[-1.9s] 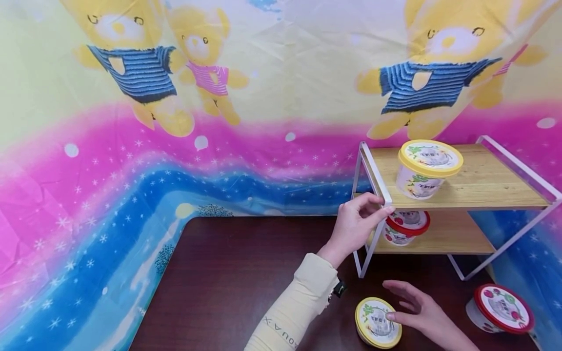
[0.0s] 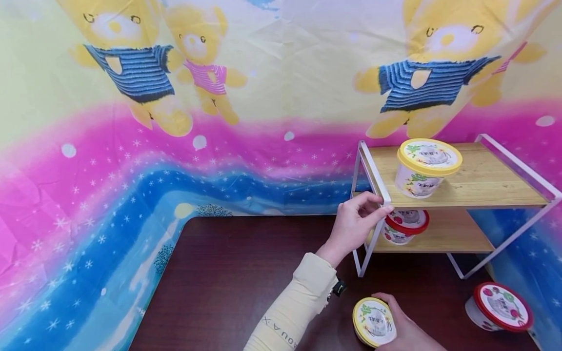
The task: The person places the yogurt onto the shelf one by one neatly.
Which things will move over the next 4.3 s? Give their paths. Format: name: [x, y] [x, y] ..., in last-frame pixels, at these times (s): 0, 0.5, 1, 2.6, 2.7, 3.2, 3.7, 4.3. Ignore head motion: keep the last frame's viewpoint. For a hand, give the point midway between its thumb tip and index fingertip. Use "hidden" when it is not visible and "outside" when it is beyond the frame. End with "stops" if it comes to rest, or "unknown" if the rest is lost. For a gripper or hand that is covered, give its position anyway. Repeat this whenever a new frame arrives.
yogurt cup with yellow lid: [373, 323] [374, 322] [377, 316] [395, 287] [398, 285] [408, 279] [417, 272] [429, 266]
right hand: [377, 317] [377, 317] [380, 313] [403, 281] [405, 278] [416, 272] [426, 266] [440, 261]

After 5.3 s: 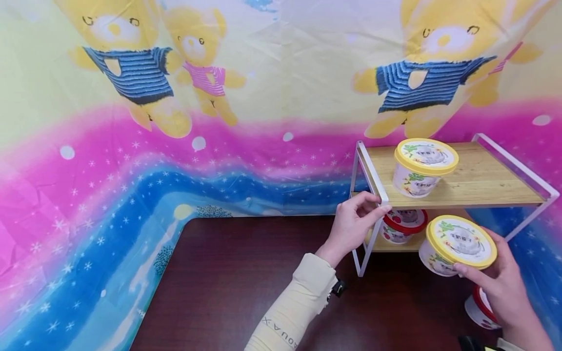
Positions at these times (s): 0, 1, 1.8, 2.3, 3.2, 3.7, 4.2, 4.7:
yogurt cup with yellow lid: [457, 247] [483, 232] [496, 223] [501, 218] [515, 201] [519, 185] [517, 176] [515, 172]
right hand: [471, 245] [498, 231] [512, 222] [517, 217] [528, 201] [534, 183] [532, 173] [529, 169]

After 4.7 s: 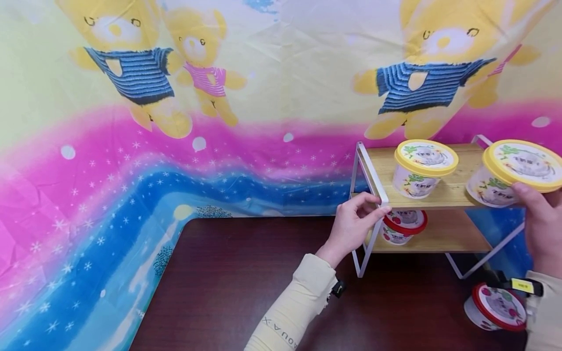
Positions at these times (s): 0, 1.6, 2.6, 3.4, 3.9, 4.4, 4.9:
yogurt cup with yellow lid: [515, 174] [497, 168] stops
right hand: [528, 170] [521, 162] [518, 162] [522, 161] [533, 161] [537, 163] [543, 168]

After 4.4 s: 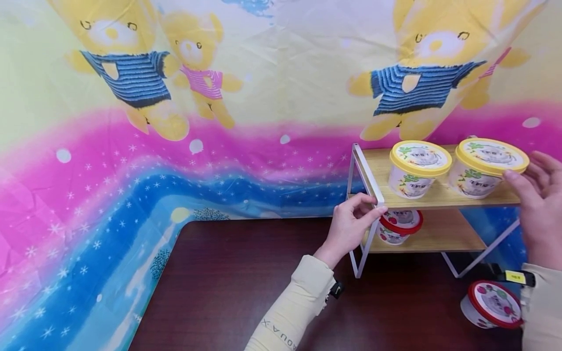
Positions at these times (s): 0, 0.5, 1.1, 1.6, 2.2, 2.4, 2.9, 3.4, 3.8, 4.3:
right hand: [527, 163] [533, 168] [540, 174] [547, 184] [550, 195] [552, 198] [552, 213] [549, 232] [545, 246] [537, 254]

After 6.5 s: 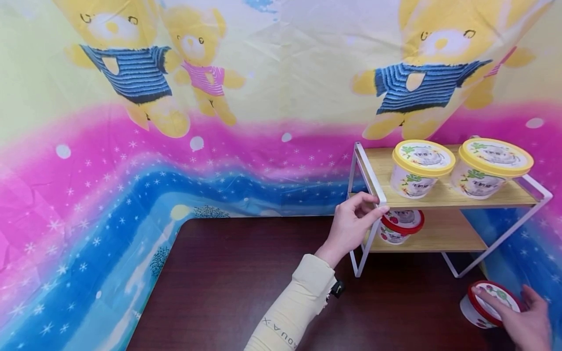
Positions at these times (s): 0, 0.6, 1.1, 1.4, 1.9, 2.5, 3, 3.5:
yogurt cup with red lid: [491, 305] [491, 305] [492, 306] [492, 305] [492, 306] [492, 305] [491, 298] [488, 284]
right hand: [516, 296] [514, 301] [512, 304] [509, 305] [508, 307] [509, 309] [506, 299] [503, 282]

